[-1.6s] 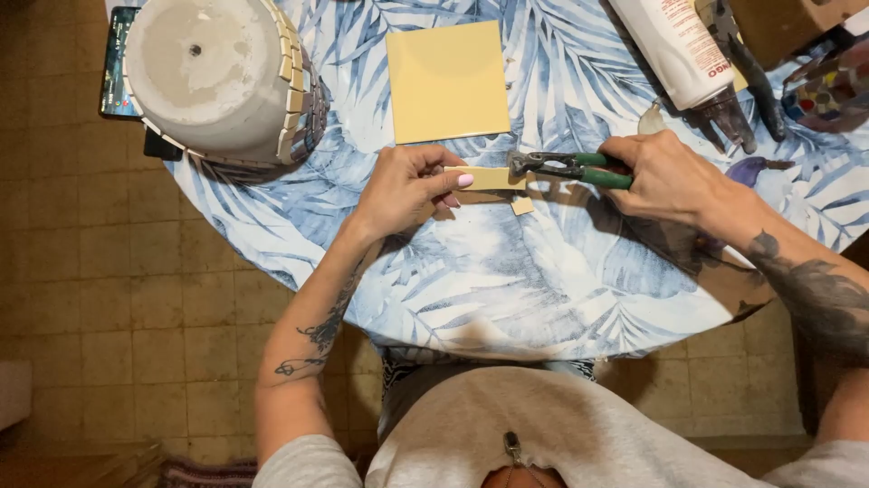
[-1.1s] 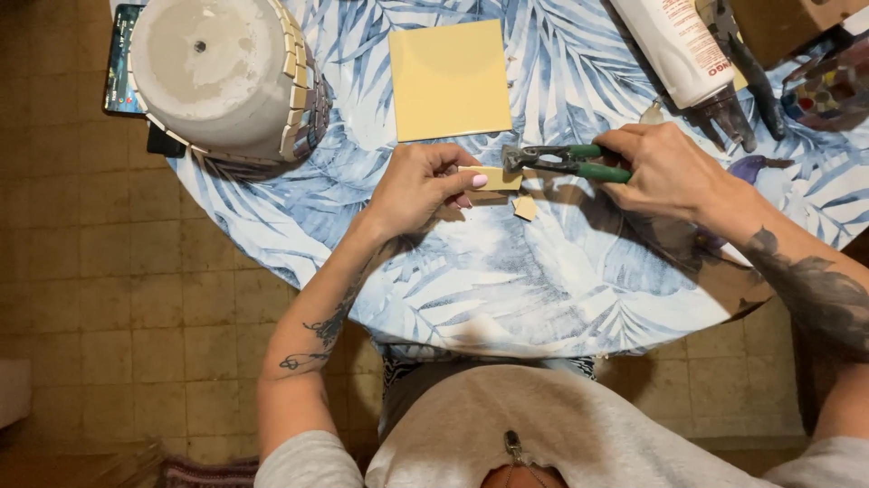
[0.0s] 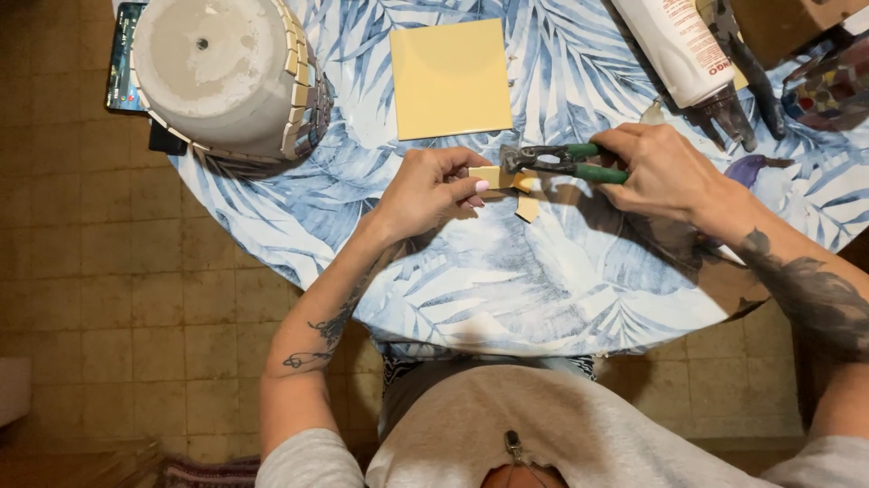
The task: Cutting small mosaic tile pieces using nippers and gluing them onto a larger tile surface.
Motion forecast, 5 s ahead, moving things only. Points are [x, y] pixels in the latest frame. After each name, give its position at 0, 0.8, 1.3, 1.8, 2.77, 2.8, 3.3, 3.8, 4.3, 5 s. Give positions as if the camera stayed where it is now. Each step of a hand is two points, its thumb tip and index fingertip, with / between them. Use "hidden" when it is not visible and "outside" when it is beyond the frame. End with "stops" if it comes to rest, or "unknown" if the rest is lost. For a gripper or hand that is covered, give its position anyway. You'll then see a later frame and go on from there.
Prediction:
right hand: [595, 176]/[594, 148] [588, 172]/[603, 174] [600, 167]/[609, 170] [596, 176]/[595, 151] [594, 186]/[590, 157] [594, 186]/[591, 157] [591, 189]/[589, 166] [590, 189]/[586, 164] [589, 182]/[592, 169] [600, 166]/[605, 156]

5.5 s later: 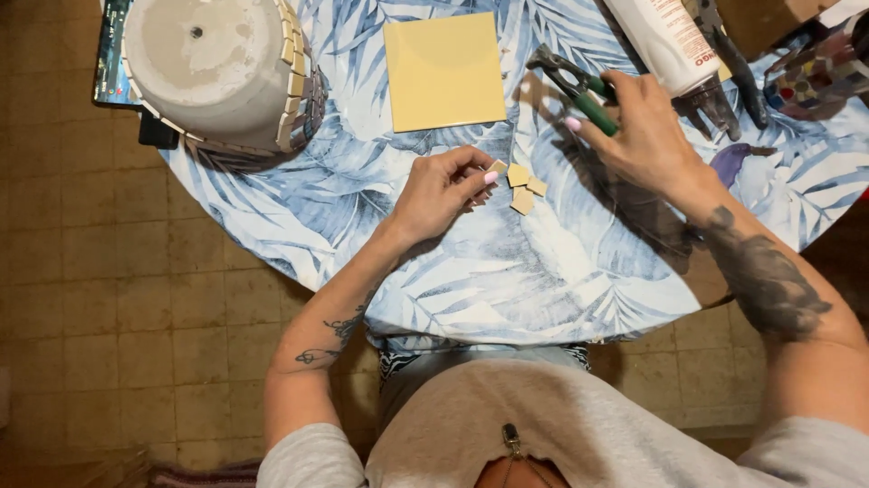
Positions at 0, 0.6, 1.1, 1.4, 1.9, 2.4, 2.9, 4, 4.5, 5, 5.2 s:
green-handled tile nippers: [573, 84] [548, 49] [557, 64] stops
large yellow square tile: [444, 72] [444, 72] [444, 72] [444, 72] [444, 72] [444, 63] [407, 24] [504, 187] stops
yellow tile strip: [497, 168] [484, 167] [486, 186] [483, 183] hidden hidden hidden hidden hidden hidden hidden
bunch of small yellow tile pieces: [524, 187] [524, 187] [524, 187] [494, 182] [451, 72] stops
purple glass cutter: [728, 165] [728, 165] [728, 165] [728, 165] [728, 165] [728, 165] [728, 165] [728, 165] [728, 190] [629, 228] [613, 229]
left hand: [495, 175]/[497, 177] [479, 171]/[479, 170] [482, 189]/[484, 184] [472, 187]/[471, 170] [442, 128]/[414, 89] [424, 67]/[426, 73] [392, 96]/[364, 73] [510, 273]/[519, 254] [488, 263]/[443, 191] [483, 261]/[449, 195] [480, 270]/[446, 206]
right hand: [572, 123]/[601, 76] [529, 91]/[558, 47] [509, 198]/[498, 174] [490, 199]/[478, 163] [484, 130]/[495, 114] [502, 130]/[504, 122] [420, 118]/[421, 112] [611, 204]/[609, 190] [716, 173]/[769, 153] [610, 247]/[612, 229] [605, 248]/[615, 233]

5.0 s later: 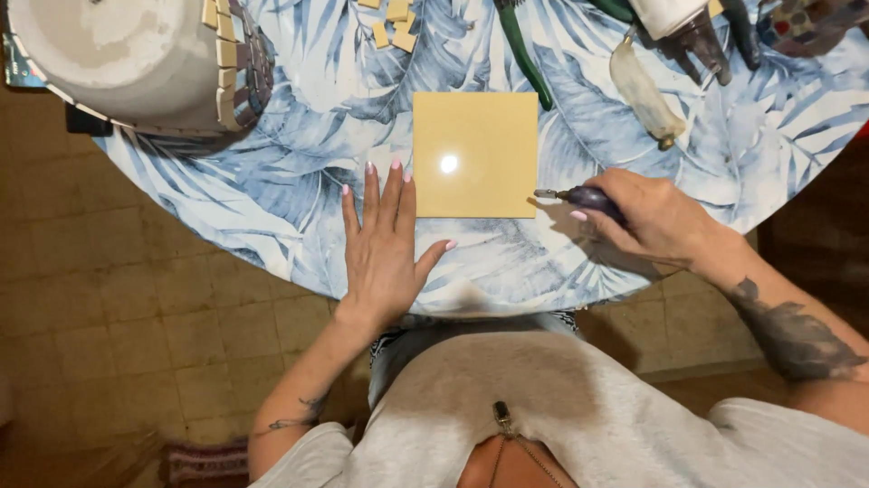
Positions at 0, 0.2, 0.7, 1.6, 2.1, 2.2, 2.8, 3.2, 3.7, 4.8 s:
purple glass cutter: [597, 203] [585, 208] [576, 213] [634, 155] [694, 126] [720, 150] stops
clear glass cutter: [644, 94] [644, 94] [644, 94] [644, 94] [644, 94] [628, 80] [557, 182] [561, 192] [576, 195] [572, 204]
left hand: [453, 240]/[410, 173] [451, 249]/[408, 186] [474, 231]/[454, 187] [508, 217]/[491, 165] [451, 238]/[428, 190] [460, 237]/[439, 191] [500, 194]/[499, 175] [514, 195]/[516, 190] [460, 228]/[428, 161] [437, 248]/[405, 189]
right hand: [584, 217]/[587, 197] [580, 218]/[591, 201] [568, 226]/[568, 204] [624, 160]/[626, 150] [676, 102]/[693, 74] [623, 103]/[645, 66] [550, 202]/[535, 172] [563, 212]/[551, 178] [587, 210]/[571, 182] [572, 217]/[572, 195]

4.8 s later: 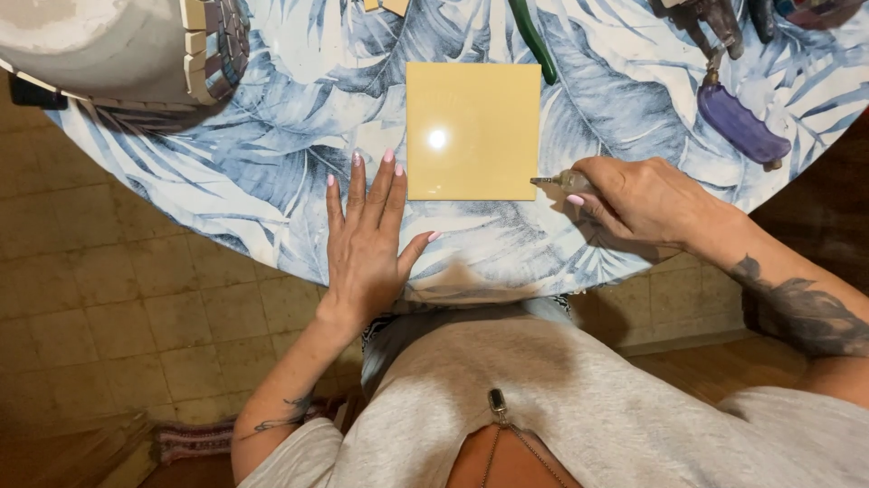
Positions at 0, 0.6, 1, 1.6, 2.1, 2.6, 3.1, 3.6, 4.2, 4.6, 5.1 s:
clear glass cutter: [578, 183] [568, 186] [563, 185] [559, 185] [557, 186] [553, 186] [547, 185] [541, 185] [534, 184] [528, 184] [517, 183]
left hand: [438, 231]/[405, 168] [443, 240]/[408, 175] [450, 254]/[404, 169] [452, 257]/[405, 168] [451, 256]/[404, 168] [452, 259]/[407, 170] [456, 281]/[405, 170] stops
right hand: [581, 198]/[580, 174] [585, 205]/[585, 194] [569, 204]/[588, 194] [563, 205]/[588, 196] [561, 206]/[584, 198] [558, 207]/[581, 196] [556, 204]/[576, 194] [553, 207]/[567, 196] [545, 203]/[561, 196] [539, 204]/[556, 196] [532, 202]/[542, 199]

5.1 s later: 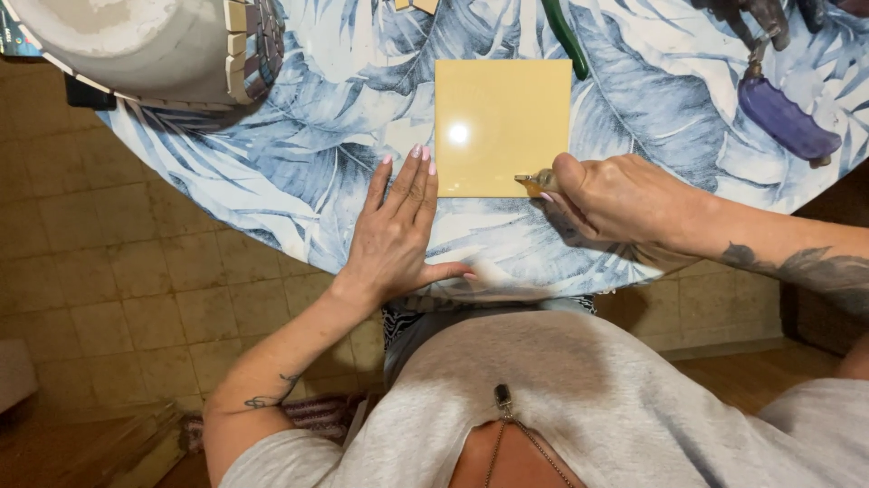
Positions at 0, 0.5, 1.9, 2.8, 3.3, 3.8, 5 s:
clear glass cutter: [549, 179] [534, 181] [486, 182] [450, 188] [554, 144] [592, 175] [770, 130]
left hand: [479, 275]/[434, 172] [479, 279]/[433, 173] [477, 283]/[431, 174] [478, 282]/[431, 175] [458, 230]/[429, 126] [461, 218]/[443, 74] [394, 159]/[439, 109]
right hand: [563, 198]/[573, 195] [541, 208]/[561, 189] [505, 203]/[528, 188] [474, 203]/[495, 183] [550, 149]/[551, 110] [618, 178]/[620, 148] [571, 175]/[564, 140]

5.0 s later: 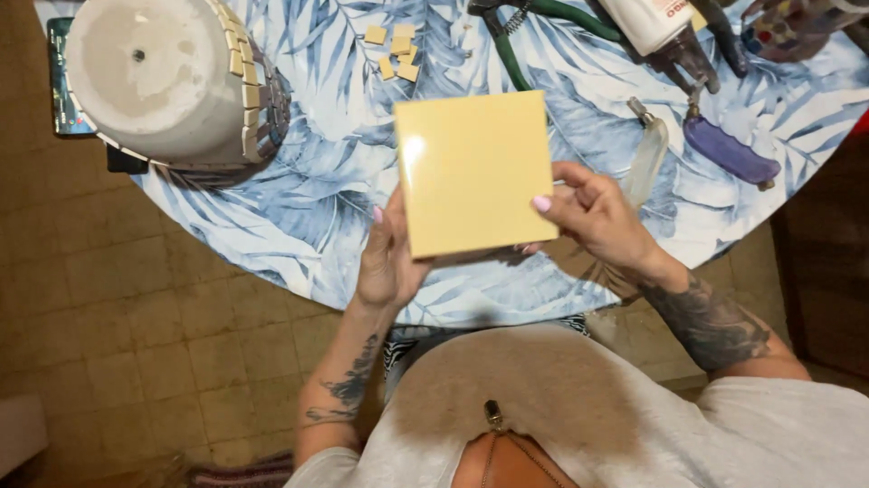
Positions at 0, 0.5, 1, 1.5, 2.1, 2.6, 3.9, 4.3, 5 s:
large yellow square tile: [477, 174] [464, 174] [451, 169] [411, 101] [416, 90] [439, 92] [444, 95] [443, 102] [453, 111]
black tile-breaking pliers: [722, 30] [710, 16] outside [631, 121] [556, 183] [551, 183] [548, 189] [547, 199] [557, 194]
left hand: [378, 201]/[418, 159] [411, 190]/[443, 164] [416, 232]/[420, 169] [333, 147]/[355, 110] [323, 137]/[356, 92] [345, 139]/[379, 96] [347, 143]/[383, 100] [398, 156]/[413, 172] [413, 163]/[422, 177]
right hand: [529, 207]/[522, 179] [698, 55]/[714, 27] [740, 28]/[761, 33] [668, 170]/[658, 204] [587, 197]/[580, 215] [579, 200]/[558, 213] [573, 207]/[557, 215] [572, 221]/[555, 171] [589, 213]/[578, 215]

